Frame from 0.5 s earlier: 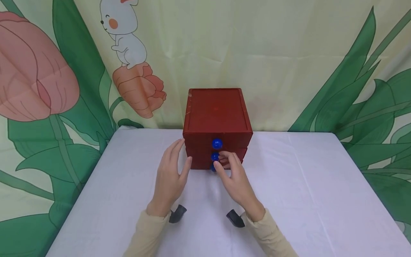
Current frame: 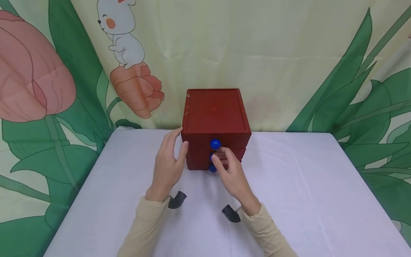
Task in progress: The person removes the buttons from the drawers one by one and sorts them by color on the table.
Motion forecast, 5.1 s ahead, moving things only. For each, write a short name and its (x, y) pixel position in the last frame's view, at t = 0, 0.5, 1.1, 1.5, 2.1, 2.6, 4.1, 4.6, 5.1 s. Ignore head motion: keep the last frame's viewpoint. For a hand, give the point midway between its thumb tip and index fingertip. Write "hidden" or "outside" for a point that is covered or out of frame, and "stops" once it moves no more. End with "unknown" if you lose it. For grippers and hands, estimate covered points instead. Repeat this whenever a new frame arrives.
red drawer with blue knob: (216, 141) (216, 141) (216, 141) (216, 140) (216, 142) (216, 146) (216, 157) (216, 159) (217, 161)
left hand: (187, 136) (189, 124) (190, 118) stops
right hand: (215, 154) (213, 152) (215, 147) (214, 144) (214, 148) (214, 153) (215, 168) (215, 171) (215, 173)

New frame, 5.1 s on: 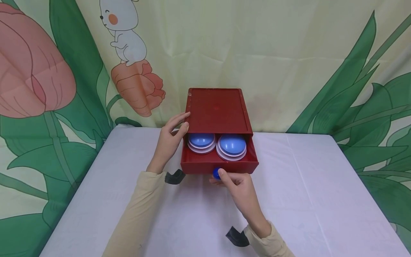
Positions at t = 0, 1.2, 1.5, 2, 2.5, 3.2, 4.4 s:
red drawer with blue knob: (219, 161) (219, 169) (220, 171) (220, 174) (220, 175) (220, 178) (220, 179)
right hand: (217, 173) (218, 182) (218, 184) (218, 189) (219, 191) (219, 194) (223, 194)

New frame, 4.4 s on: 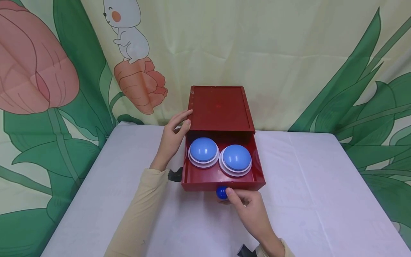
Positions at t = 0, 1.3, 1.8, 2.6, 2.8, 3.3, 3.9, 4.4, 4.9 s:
right hand: (225, 192) (248, 187) (254, 182) (256, 164) (254, 161) (248, 157) (241, 157) (237, 161) (234, 162)

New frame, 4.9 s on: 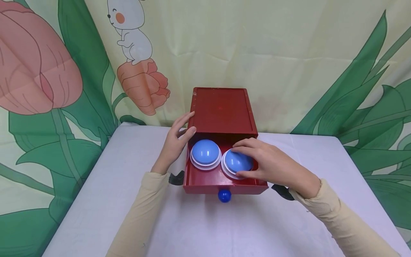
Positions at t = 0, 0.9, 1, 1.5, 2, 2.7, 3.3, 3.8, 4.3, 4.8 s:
blue dome button with white base: (237, 163) (238, 162) (238, 162) (238, 160) (239, 156) (246, 152) (256, 148) (265, 148) (271, 148) (276, 148)
right hand: (237, 165) (236, 164) (236, 164) (236, 162) (240, 159) (249, 154) (258, 151) (266, 151) (273, 151) (279, 150)

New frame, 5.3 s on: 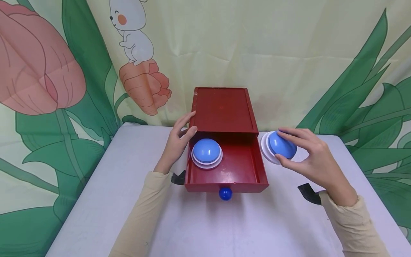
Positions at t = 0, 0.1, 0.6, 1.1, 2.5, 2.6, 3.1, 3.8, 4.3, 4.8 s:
blue dome button with white base: (279, 147) (278, 147) (275, 149) (271, 150) (266, 156) (266, 156) (265, 158) (266, 158) stops
right hand: (282, 147) (281, 148) (278, 148) (272, 150) (264, 156) (264, 156) (262, 158) (261, 158) (264, 154) (265, 149)

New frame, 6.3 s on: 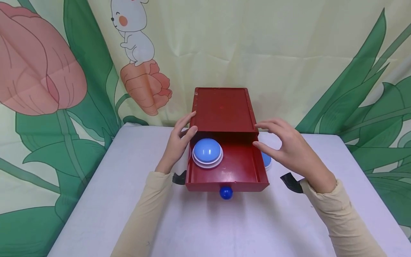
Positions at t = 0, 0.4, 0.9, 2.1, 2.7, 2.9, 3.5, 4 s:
right hand: (258, 138) (250, 136) (233, 138) (210, 152) (207, 153) (206, 154) (206, 155) (207, 157)

